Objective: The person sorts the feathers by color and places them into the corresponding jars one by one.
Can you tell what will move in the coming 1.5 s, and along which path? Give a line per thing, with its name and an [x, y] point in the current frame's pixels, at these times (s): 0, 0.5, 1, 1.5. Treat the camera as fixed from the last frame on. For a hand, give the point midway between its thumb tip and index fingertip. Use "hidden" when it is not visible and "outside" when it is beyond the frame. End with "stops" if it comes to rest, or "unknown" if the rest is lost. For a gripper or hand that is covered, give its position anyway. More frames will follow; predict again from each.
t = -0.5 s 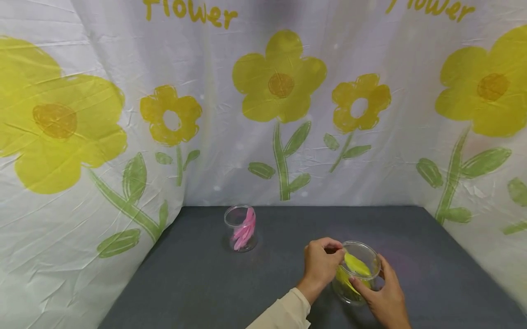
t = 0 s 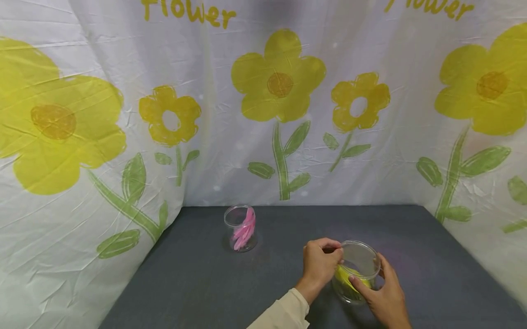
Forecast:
clear plastic jar with yellow feathers: [357, 272] [350, 265] [344, 246] [341, 234]
left hand: [338, 247] [321, 245] [305, 244] [296, 248]
right hand: [360, 262] [355, 256] [347, 238] [343, 225]

